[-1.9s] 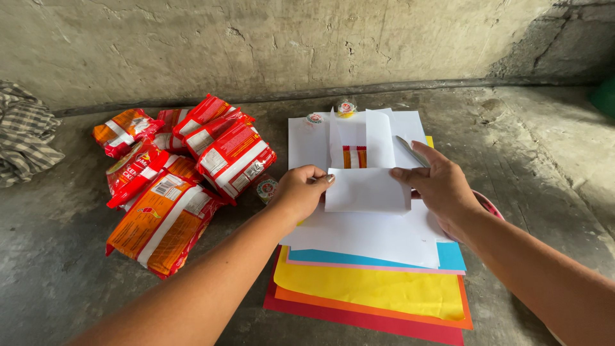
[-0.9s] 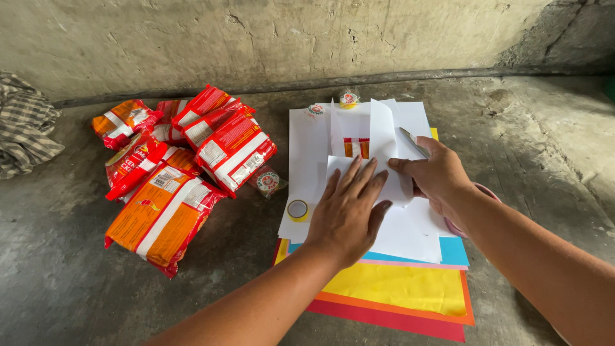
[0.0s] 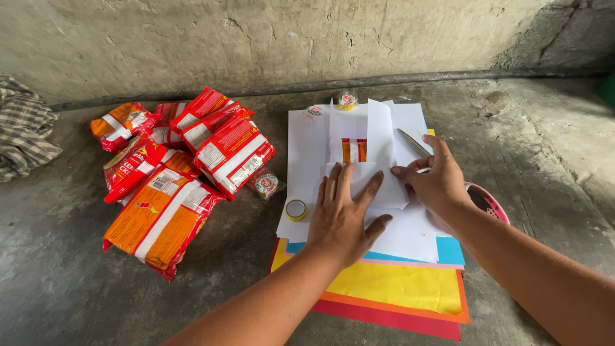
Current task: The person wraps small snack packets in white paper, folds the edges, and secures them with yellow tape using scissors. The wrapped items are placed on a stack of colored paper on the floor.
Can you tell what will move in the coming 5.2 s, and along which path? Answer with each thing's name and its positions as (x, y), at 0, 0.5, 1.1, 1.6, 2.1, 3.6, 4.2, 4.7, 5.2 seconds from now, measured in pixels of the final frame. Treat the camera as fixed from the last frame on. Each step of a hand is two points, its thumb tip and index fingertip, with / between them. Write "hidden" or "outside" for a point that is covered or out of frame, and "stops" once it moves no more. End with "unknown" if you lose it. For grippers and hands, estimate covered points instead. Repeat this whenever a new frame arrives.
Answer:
left hand: (389, 220)/(379, 172) (399, 230)/(378, 174) (404, 237)/(389, 177) (404, 237)/(391, 175) (401, 240)/(392, 177) (401, 244)/(379, 177) (395, 238)/(358, 164) (396, 233)/(356, 162) (398, 242)/(368, 176)
right hand: (393, 172)/(423, 140) (396, 143)/(395, 145) (394, 139)/(394, 142) (370, 154)/(373, 159) (376, 156)/(372, 161) (381, 180)/(375, 159) (382, 172)/(388, 158) (378, 165)/(382, 163) (376, 158)/(381, 163)

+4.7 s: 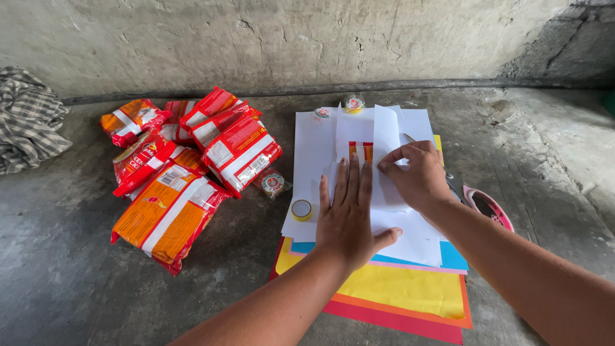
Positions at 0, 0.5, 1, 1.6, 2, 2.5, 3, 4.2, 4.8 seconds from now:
left hand: (399, 235)/(361, 164) (401, 244)/(373, 178) (400, 233)/(373, 175) (391, 239)/(370, 166) (390, 239)/(368, 166) (391, 239)/(370, 171) (390, 239)/(375, 165) (367, 204)/(351, 162) (365, 218)/(342, 169)
right hand: (382, 168)/(387, 166) (381, 161)/(385, 166) (384, 164)/(397, 151) (374, 195)/(375, 164) (372, 196)/(385, 164) (376, 200)/(393, 157) (374, 199)/(383, 162) (401, 187)/(403, 151) (375, 209)/(391, 168)

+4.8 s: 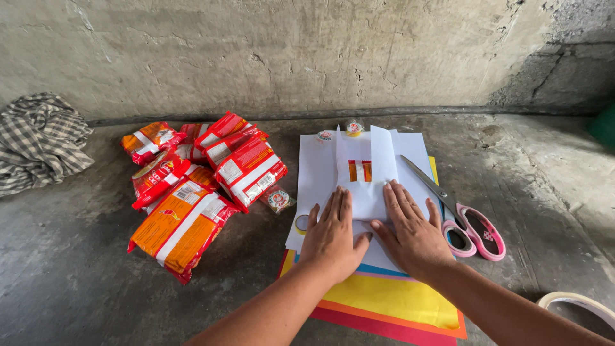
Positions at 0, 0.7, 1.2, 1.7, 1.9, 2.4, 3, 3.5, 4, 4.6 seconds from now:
white paper wrapped around a snack packet: (369, 178) (372, 180) (377, 187) (375, 182) (375, 178) (358, 196) stops
small yellow tape roll: (302, 224) (302, 224) (302, 224) (302, 224) (302, 224) (312, 216) (324, 207) (350, 174) (357, 167) (356, 164)
left hand: (366, 235)/(344, 188) (366, 235)/(343, 188) (379, 227)/(364, 181) (379, 232)/(359, 187) (379, 230)/(357, 185) (340, 213)/(320, 177) (333, 224)/(319, 196) (355, 196)/(338, 150) (348, 155)/(363, 168) (348, 164)/(351, 153)
right hand: (375, 226)/(390, 187) (389, 209)/(394, 182) (467, 106)/(464, 103) (482, 61)/(472, 78) (477, 63)/(464, 84) (438, 129)/(431, 157) (375, 211)/(364, 206) (366, 177)/(360, 177) (370, 176)/(363, 174) (380, 161)/(370, 161)

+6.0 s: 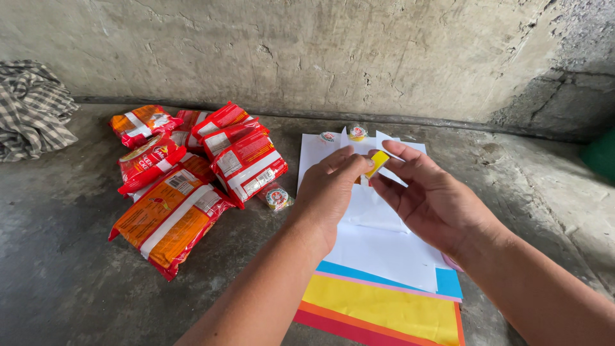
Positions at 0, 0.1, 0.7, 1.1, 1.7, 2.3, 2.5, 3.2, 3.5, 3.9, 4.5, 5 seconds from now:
small yellow tape roll: (376, 162) (377, 160) (379, 159) (376, 160) (375, 159) (370, 168) (368, 174) (373, 173) (369, 176) (366, 185) (372, 186) (369, 190)
left hand: (366, 163)/(373, 161) (364, 159)/(374, 163) (370, 161)/(375, 168) (370, 160)/(371, 172) (360, 159)/(367, 147) (357, 167)/(366, 172) (356, 169)/(354, 164) (352, 172)/(370, 174) (352, 175)/(367, 184) (354, 183)/(360, 193) (355, 187)/(361, 200) (357, 186)/(362, 189)
right hand: (400, 155)/(386, 150) (402, 155)/(382, 156) (400, 151)/(378, 149) (395, 153)/(382, 149) (396, 155)/(371, 160) (378, 173)/(361, 154) (373, 181)/(360, 159) (395, 170)/(374, 173) (390, 168)/(368, 168) (383, 179)/(365, 175) (394, 183)/(376, 182) (385, 184)/(369, 176)

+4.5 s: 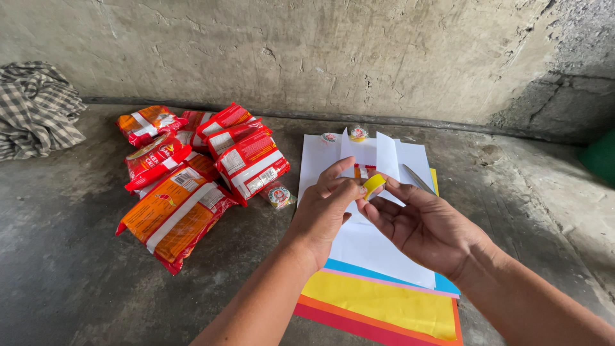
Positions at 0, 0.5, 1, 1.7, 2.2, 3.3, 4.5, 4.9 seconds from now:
small yellow tape roll: (373, 185) (370, 190) (373, 188) (367, 192) (365, 196) (364, 192) (381, 184) (376, 200)
left hand: (357, 187)/(363, 199) (359, 185)/(364, 189) (361, 181)/(371, 187) (360, 181)/(360, 181) (359, 186)/(354, 176) (361, 184)/(372, 196) (371, 179)/(381, 191) (367, 207)/(373, 197)
right hand: (394, 183)/(377, 182) (385, 183)/(371, 176) (394, 185)/(374, 190) (384, 182)/(367, 183) (382, 188)/(364, 187) (382, 182)/(365, 180) (404, 172)/(384, 173) (386, 198)/(374, 192)

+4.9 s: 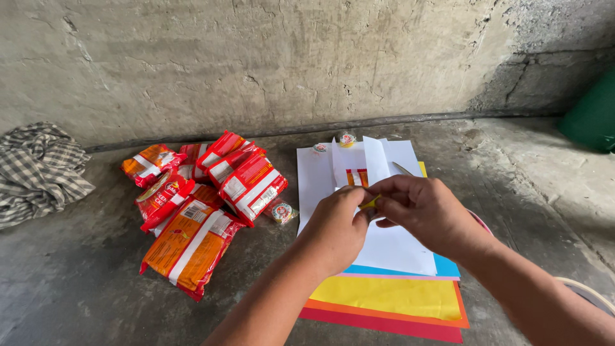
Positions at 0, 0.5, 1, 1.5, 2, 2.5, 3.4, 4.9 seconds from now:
small yellow tape roll: (370, 204) (371, 209) (374, 207) (380, 199) (396, 196) (395, 200) (401, 197) (398, 178)
left hand: (363, 211)/(367, 201) (362, 217)/(369, 206) (370, 212)/(371, 206) (379, 208)/(378, 202) (397, 202)/(392, 202) (393, 197)/(398, 199) (392, 201)/(395, 195) (393, 173)/(396, 185)
right hand: (379, 200)/(368, 196) (381, 204)/(368, 202) (390, 198)/(371, 193) (399, 188)/(375, 189) (408, 189)/(381, 194) (419, 184)/(387, 191) (408, 194)/(382, 194) (410, 177)/(379, 175)

